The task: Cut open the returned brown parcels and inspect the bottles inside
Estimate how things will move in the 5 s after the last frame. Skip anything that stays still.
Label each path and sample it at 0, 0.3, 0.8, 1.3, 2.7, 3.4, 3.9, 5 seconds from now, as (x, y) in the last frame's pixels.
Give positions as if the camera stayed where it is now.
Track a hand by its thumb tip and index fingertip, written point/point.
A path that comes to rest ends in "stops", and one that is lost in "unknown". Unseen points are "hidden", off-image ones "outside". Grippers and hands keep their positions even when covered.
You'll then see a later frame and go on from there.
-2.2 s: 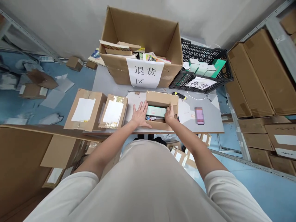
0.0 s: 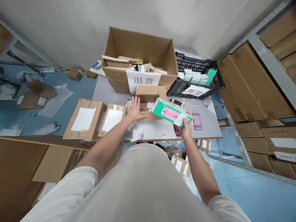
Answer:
green and white product box: (172, 113) (162, 121) (157, 128) (154, 129) (155, 127) (151, 129) (152, 129) hidden
cream bottle with silver cap: hidden hidden hidden hidden (153, 129) (151, 128) (169, 115) (178, 101)
left hand: (147, 116)/(139, 97) (162, 125)/(153, 111) (155, 135)/(155, 123) (154, 138)/(152, 122) (147, 129)/(152, 121) (151, 135)/(152, 124) (156, 140)/(148, 120) (174, 124)/(161, 111)
right hand: (169, 122)/(173, 112) (175, 128)/(168, 122) (162, 130)/(162, 121) (155, 136)/(153, 126) (159, 134)/(154, 132) (150, 133)/(154, 126) (183, 110)/(184, 103) (192, 86)/(189, 82)

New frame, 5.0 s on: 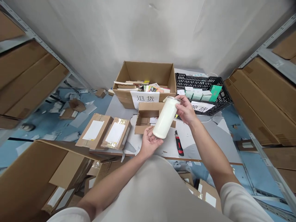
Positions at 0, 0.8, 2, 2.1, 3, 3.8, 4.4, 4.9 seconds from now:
cream bottle with silver cap: (166, 118) (163, 122) (163, 142) (158, 144) (153, 144) (151, 146) hidden hidden
left hand: (162, 140)/(153, 126) (146, 135)/(156, 134) (149, 138)/(148, 138) (149, 136)/(147, 139) (145, 134)/(144, 140) (148, 137)/(147, 140) (152, 153)/(152, 138) (151, 153)/(151, 135)
right hand: (175, 105)/(176, 100) (184, 111)/(176, 106) (174, 151)/(182, 141) (168, 153)/(175, 143) (151, 148)/(154, 143) (151, 156)/(153, 145) (153, 153)/(153, 141) (154, 154)/(152, 147)

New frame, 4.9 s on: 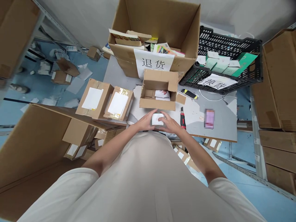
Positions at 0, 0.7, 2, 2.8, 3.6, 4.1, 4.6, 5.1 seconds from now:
open brown cardboard parcel: (159, 91) (160, 89) (160, 86) (159, 87) (185, 109) (207, 171) (194, 177) (201, 180)
green and white product box: (158, 120) (163, 118) hidden (244, 72) stops
left hand: (156, 128)/(158, 110) (144, 95)/(144, 90) (148, 90)/(144, 84) (145, 94)/(143, 93) (154, 124)/(159, 98) (189, 161)/(197, 146) (186, 164)/(193, 157) (193, 165)/(203, 164)
right hand: (159, 129)/(158, 122) (163, 123)/(163, 119) unknown

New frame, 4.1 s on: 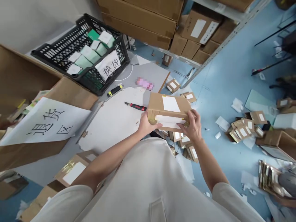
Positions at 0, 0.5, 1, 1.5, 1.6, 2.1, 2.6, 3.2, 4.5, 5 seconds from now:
open brown cardboard parcel: (169, 112) (173, 126) (176, 125) (172, 125) (173, 126) (175, 125) (167, 115) (169, 123) hidden (193, 117)
crumpled white paper: (123, 149) (123, 149) (123, 149) (123, 149) (123, 149) (123, 149) (123, 149) (123, 149) (123, 149) (139, 132)
left hand: (159, 122)/(151, 110) (165, 123)/(163, 114) (167, 118)/(169, 109) (168, 118)/(165, 113) (169, 121)/(166, 115) (172, 116)/(168, 107) (181, 129)/(179, 128) (184, 135)/(181, 136) (122, 150)/(107, 148) (139, 133)/(138, 130)
right hand: (178, 124)/(187, 110) (188, 117)/(188, 116) (173, 117)/(171, 107) (180, 112)/(180, 113) (181, 112)/(181, 113) (183, 109)/(183, 112) (188, 118)/(182, 110) (186, 134)/(186, 132) (146, 126)/(142, 121) (140, 134)/(139, 131)

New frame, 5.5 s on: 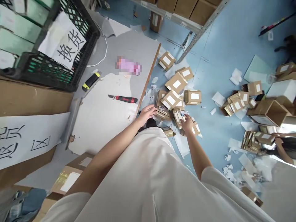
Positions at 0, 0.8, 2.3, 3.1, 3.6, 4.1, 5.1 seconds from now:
small brown parcel with shiny yellow tape: (73, 175) (73, 175) (83, 159) (95, 137) (97, 137) (101, 135) (92, 139)
left hand: (155, 107)/(155, 106) (113, 129)/(114, 132) unknown
right hand: (181, 119)/(182, 114) (130, 77)/(130, 68) (97, 141)/(98, 131) (115, 122)/(111, 118) (105, 119)/(112, 118) (124, 124)/(115, 116) (102, 116)/(107, 117)

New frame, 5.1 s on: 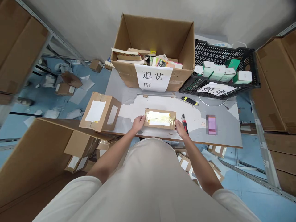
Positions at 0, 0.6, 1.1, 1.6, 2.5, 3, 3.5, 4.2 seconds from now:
red and black utility knife: (185, 125) (185, 125) (185, 125) (185, 125) (185, 125) (179, 109) (160, 120) (160, 119)
left hand: (144, 117)/(146, 119) (147, 124)/(147, 124) (146, 118)/(145, 124) (145, 134)/(145, 127) (151, 123)/(145, 118) (151, 131)/(154, 125) stops
right hand: (176, 121)/(172, 121) (172, 125)/(172, 123) (171, 121)/(170, 124) (168, 136)/(171, 124) (179, 124)/(182, 122) (180, 120)/(180, 110) (165, 122)/(154, 119) (164, 121)/(152, 118)

